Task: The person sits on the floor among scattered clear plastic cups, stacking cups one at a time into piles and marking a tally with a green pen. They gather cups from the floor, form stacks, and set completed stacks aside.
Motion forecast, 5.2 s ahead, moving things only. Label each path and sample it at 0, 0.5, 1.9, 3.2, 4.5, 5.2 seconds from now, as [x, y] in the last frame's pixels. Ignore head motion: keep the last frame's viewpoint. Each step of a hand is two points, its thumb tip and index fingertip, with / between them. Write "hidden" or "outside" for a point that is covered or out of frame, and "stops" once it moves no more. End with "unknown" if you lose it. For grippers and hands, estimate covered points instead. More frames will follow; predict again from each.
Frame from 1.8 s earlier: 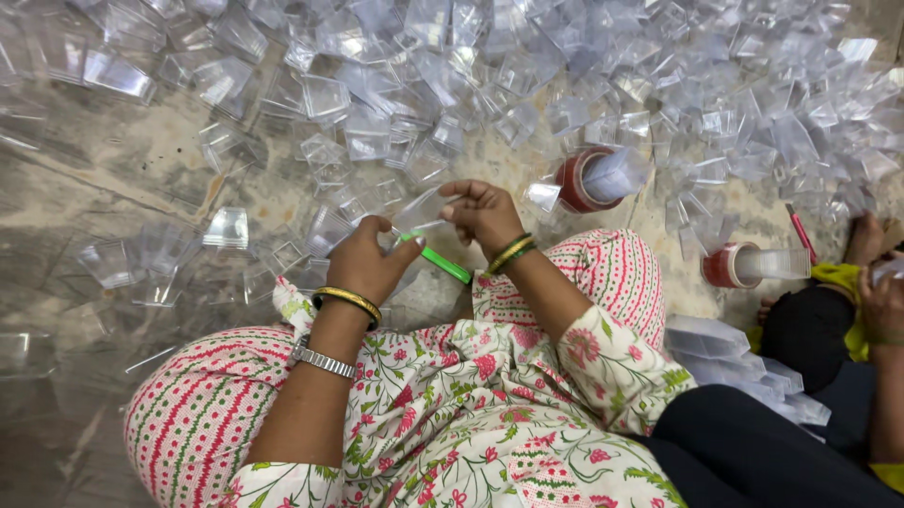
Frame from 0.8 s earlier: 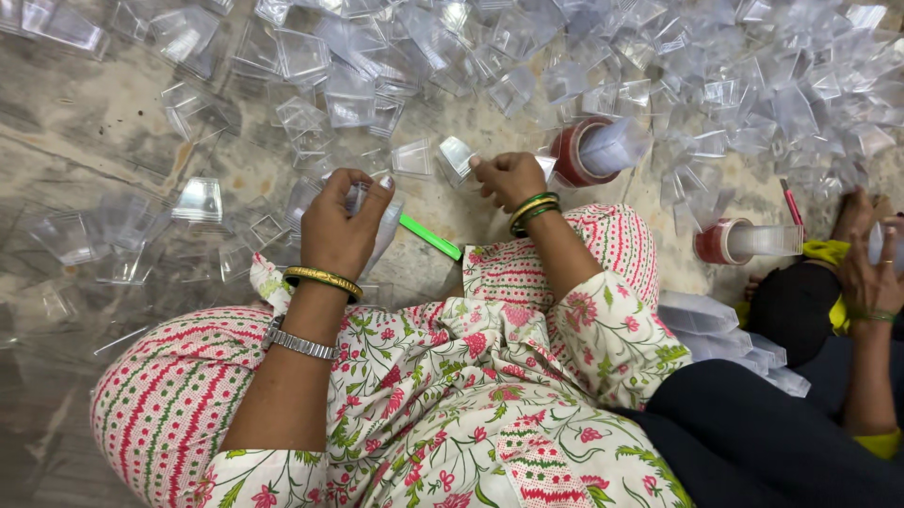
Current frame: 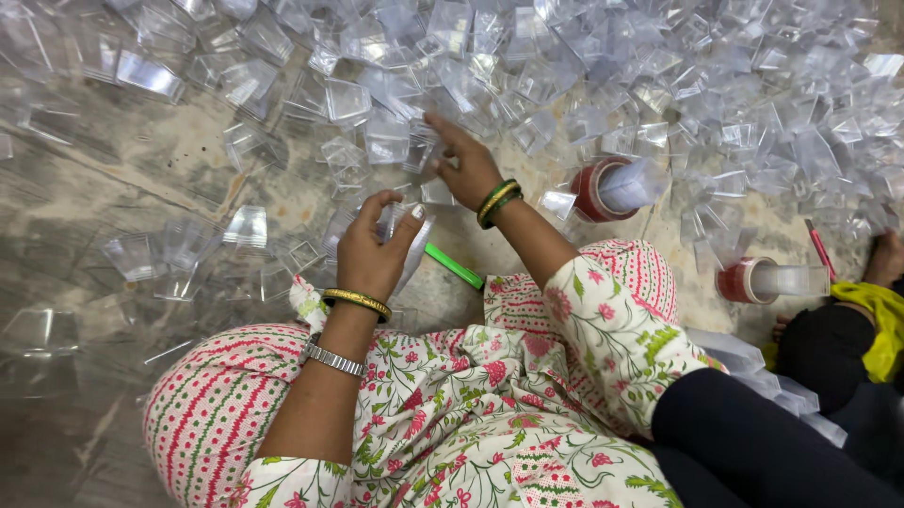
left hand: [419, 216]/[399, 198] [422, 213]/[396, 200] [425, 234]/[388, 192] [422, 215]/[389, 189] [424, 210]/[390, 183] [418, 214]/[386, 188]
right hand: [437, 163]/[430, 118] [507, 188]/[504, 191] [435, 222]/[426, 222] [527, 186]/[518, 163] [469, 221]/[469, 210] [517, 201]/[517, 189]

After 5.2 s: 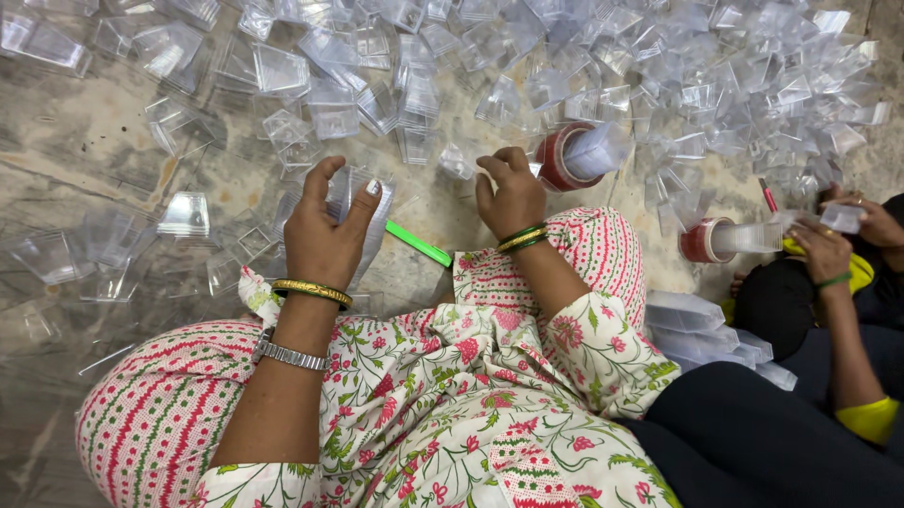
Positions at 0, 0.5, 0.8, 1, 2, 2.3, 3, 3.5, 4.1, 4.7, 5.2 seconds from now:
stack of clear plastic cups: [362, 212] [365, 217] [382, 229] [383, 226] [398, 231] [400, 239] [382, 247] [377, 249] [368, 254] [366, 257] [382, 255]
short stack of clear plastic cups: hidden hidden hidden hidden hidden hidden [476, 214] [601, 160] [629, 152] [622, 134] [588, 156]
clear plastic cup: [458, 159] [463, 161] [434, 175] [402, 210] hidden hidden hidden hidden hidden hidden hidden
left hand: [376, 190]/[340, 164] [386, 197]/[350, 170] [403, 218]/[372, 183] [410, 229]/[383, 175] [389, 187]/[410, 199] [405, 194]/[422, 202] [396, 199]/[406, 201] [387, 203]/[391, 202] [380, 207]/[386, 217] [377, 212]/[383, 225] [396, 221]/[404, 214]
right hand: [481, 173]/[480, 160] [468, 176]/[469, 158] [462, 184]/[453, 170] [436, 211]/[420, 204] [452, 201]/[432, 184] [452, 236]/[422, 174] [481, 218]/[469, 162] [603, 168]/[607, 124] [632, 161]/[635, 124] [622, 141]/[649, 117] [484, 191]/[485, 147]

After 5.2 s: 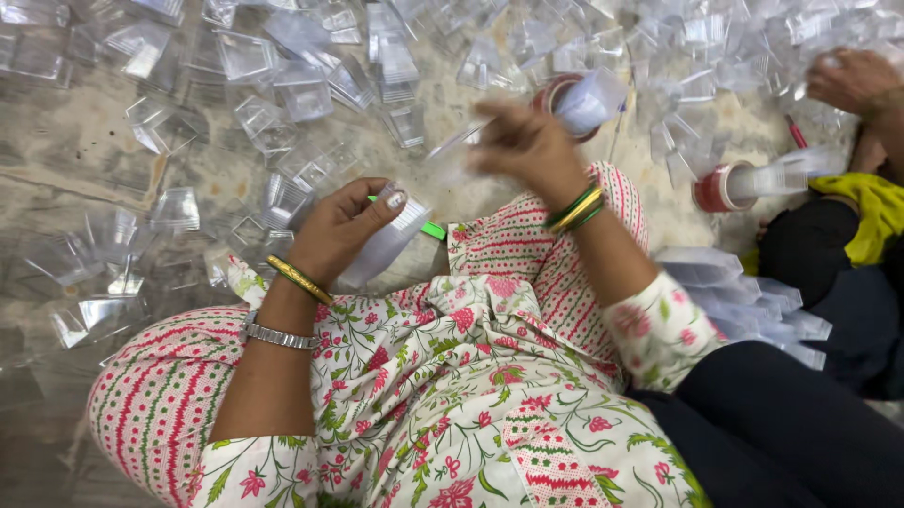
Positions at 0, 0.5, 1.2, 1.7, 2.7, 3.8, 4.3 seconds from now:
stack of clear plastic cups: [384, 237] [381, 197] [390, 197] [394, 161] [559, 93] hidden hidden
left hand: [394, 201]/[403, 193] [343, 177]/[349, 149] [337, 147]/[357, 145] [332, 109]/[400, 124] outside [117, 313]/outside outside
right hand: [482, 161]/[480, 114] [424, 133]/[413, 112] [456, 111]/[457, 103] [443, 161]/[448, 95] [602, 65]/[585, 10] [630, 38]/outside [475, 216]/[470, 188]

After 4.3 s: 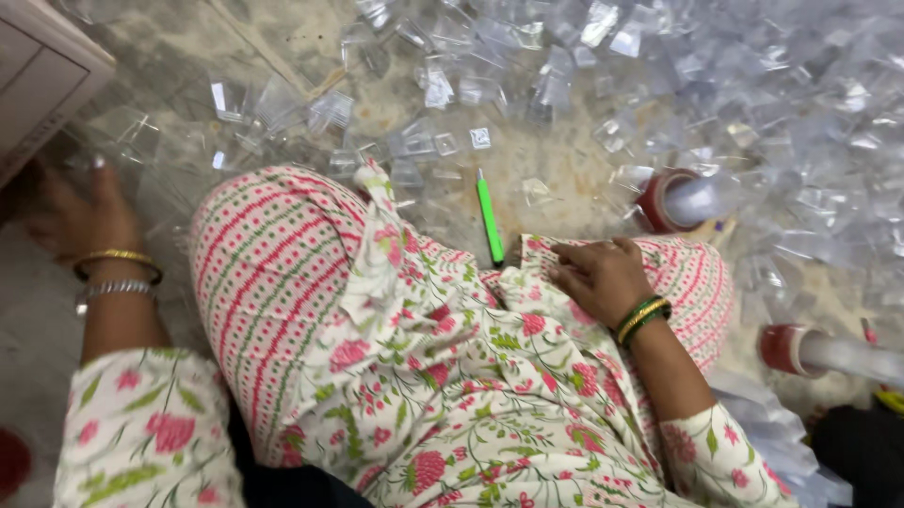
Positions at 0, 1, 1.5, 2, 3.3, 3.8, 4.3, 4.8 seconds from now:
green pen: [489, 219] [489, 219] [489, 219] [489, 219] [602, 147] [623, 156] [611, 133] [630, 161]
left hand: [105, 160]/[25, 153] [280, 222]/[291, 121] [424, 144]/[440, 66] [298, 149]/[271, 125] [442, 204]/[447, 132] [376, 152]/[357, 107] [389, 160]/[378, 145] [376, 149]/[363, 138]
right hand: [551, 276]/[555, 251] [542, 303]/[546, 284] [532, 281]/[537, 262] [527, 259]/[535, 239] [555, 167]/[575, 124] [573, 162]/[595, 148] [581, 137]/[588, 124] [602, 167]/[608, 160]

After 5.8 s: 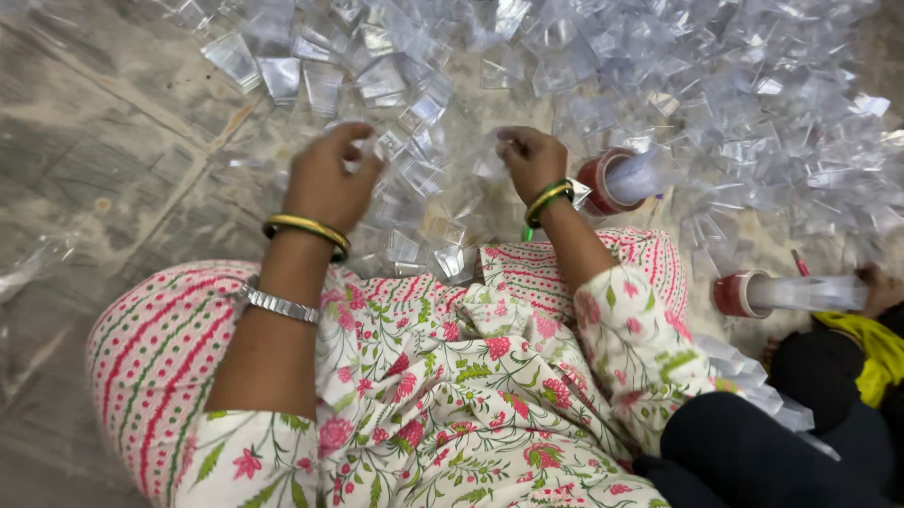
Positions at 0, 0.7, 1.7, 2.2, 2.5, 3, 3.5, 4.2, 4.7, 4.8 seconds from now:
stack of clear plastic cups: [367, 150] [440, 185] [388, 132] [464, 179] [461, 180] [386, 113] [418, 157] [440, 195] [437, 197] [431, 191]
left hand: [383, 167]/[365, 129] [449, 205]/[454, 160] [393, 103]/[382, 117] [458, 210]/[463, 140] [464, 193]/[475, 145] [373, 77]/[362, 77] [387, 106]/[421, 127] [444, 198]/[451, 159] [439, 200]/[444, 163] [438, 198]/[440, 160]
right hand: [504, 148]/[503, 135] [492, 175]/[471, 172] [446, 173]/[427, 159] [480, 175]/[472, 153] [479, 164]/[472, 146] [461, 174]/[450, 152] [452, 205]/[455, 196] [480, 184]/[466, 176] [474, 186]/[466, 181] [495, 173]/[485, 170]

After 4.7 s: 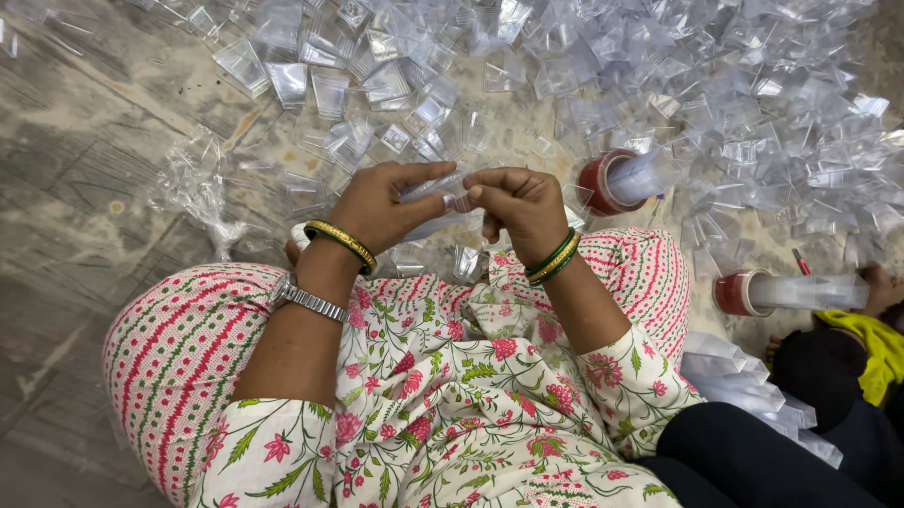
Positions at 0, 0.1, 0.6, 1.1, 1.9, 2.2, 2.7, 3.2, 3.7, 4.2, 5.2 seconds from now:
stack of clear plastic cups: [441, 200] [435, 194] [407, 184] [385, 178] [419, 218] [392, 176] [392, 205] [409, 218] [371, 153] [364, 152] [384, 132]
clear plastic cup: hidden hidden hidden hidden hidden hidden [470, 189] [428, 192] hidden hidden hidden
left hand: [443, 203]/[447, 167] [442, 201]/[444, 164] [422, 160]/[391, 137] [399, 148]/[381, 142] [440, 209]/[427, 173] [409, 161]/[379, 135] [414, 183]/[383, 152] [437, 205]/[420, 161] [387, 131]/[341, 95] [381, 134]/[338, 101] [406, 124]/[358, 89]
right hand: [477, 189]/[469, 184] [497, 176]/[488, 174] [547, 143]/[547, 139] [495, 186]/[496, 170] [458, 180]/[443, 177] [465, 169]/[454, 138] [477, 196]/[477, 166] [452, 186]/[434, 191] [511, 172]/[506, 146] [531, 164]/[539, 160] [451, 169]/[458, 171]

